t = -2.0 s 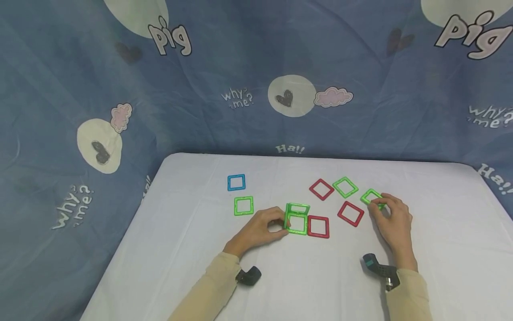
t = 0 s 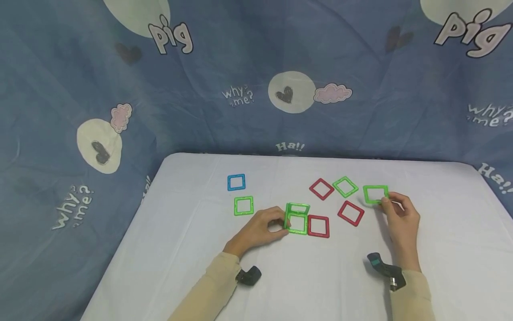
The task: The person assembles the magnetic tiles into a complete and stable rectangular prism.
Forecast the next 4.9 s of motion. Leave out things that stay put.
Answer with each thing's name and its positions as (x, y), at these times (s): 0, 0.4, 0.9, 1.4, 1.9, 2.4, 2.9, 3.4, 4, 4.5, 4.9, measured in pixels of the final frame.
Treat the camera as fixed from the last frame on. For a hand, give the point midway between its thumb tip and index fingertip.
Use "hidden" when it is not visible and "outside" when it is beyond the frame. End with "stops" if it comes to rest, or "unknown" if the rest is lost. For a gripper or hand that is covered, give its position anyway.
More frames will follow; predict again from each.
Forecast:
green square magnetic tile: (376, 194) (372, 196) (361, 197) (356, 199) (349, 199) (342, 200) (340, 203) (334, 202) (330, 206) stops
right hand: (377, 195) (372, 197) (361, 199) (356, 199) (350, 200) (343, 200) (341, 199) (336, 203) (331, 207) stops

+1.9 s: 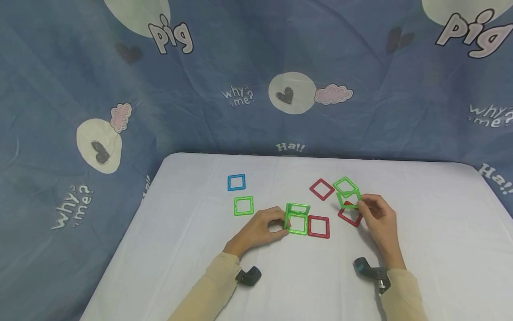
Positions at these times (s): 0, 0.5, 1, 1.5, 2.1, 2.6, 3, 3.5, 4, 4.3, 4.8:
green square magnetic tile: (350, 200) (342, 201) (340, 203) (335, 203) (330, 206) (329, 207) (328, 207) (327, 208) (326, 209) stops
right hand: (351, 200) (343, 201) (341, 200) (337, 204) (331, 207) (330, 209) (330, 210) (328, 210) (326, 212) stops

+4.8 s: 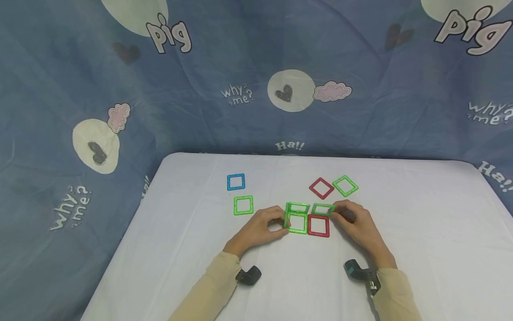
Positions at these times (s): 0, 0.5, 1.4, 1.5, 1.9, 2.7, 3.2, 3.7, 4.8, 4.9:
right hand: (323, 212) (323, 213) (323, 213) (322, 213) (322, 213) (322, 214) (322, 214) (329, 207) stops

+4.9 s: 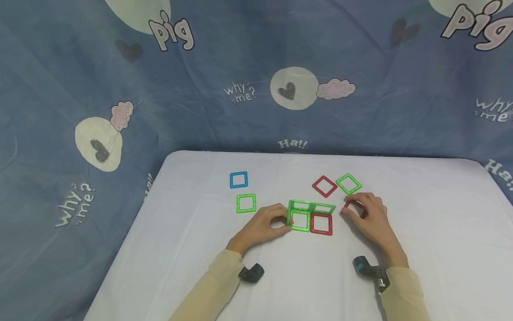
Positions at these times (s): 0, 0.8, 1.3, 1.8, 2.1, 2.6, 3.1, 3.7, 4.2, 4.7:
red and green square magnetic tile: (354, 210) (354, 210) (354, 206) (357, 201) (357, 203) (356, 208) (351, 212) (346, 216) (346, 217) (342, 219)
right hand: (336, 205) (336, 208) (340, 207) (346, 204) (346, 204) (348, 206) (347, 208) (342, 212) (341, 213) (337, 215)

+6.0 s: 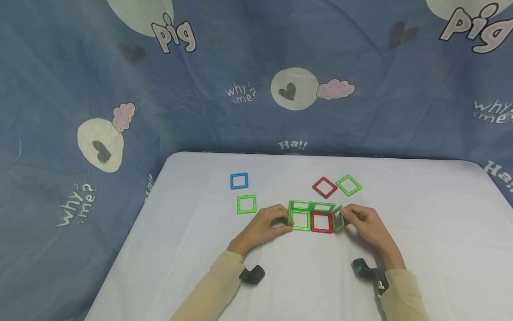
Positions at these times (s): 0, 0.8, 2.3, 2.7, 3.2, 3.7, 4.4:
right hand: (333, 214) (331, 214) (329, 212) (331, 210) (337, 208) (338, 204) (340, 198)

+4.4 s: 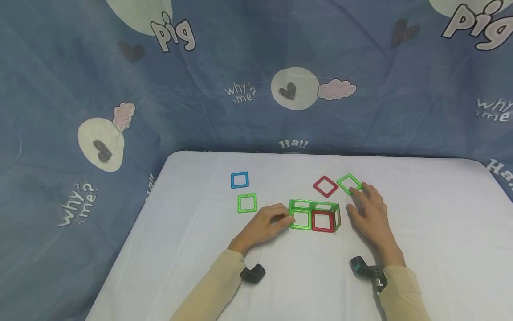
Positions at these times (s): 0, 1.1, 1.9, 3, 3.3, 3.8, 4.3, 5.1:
green square magnetic tile: (350, 185) (351, 191) (352, 193) (361, 190) (362, 190) (358, 190) (355, 190) (343, 195)
right hand: (341, 197) (344, 201) (345, 200) (366, 191) (366, 191) (363, 191) (361, 190) (349, 193)

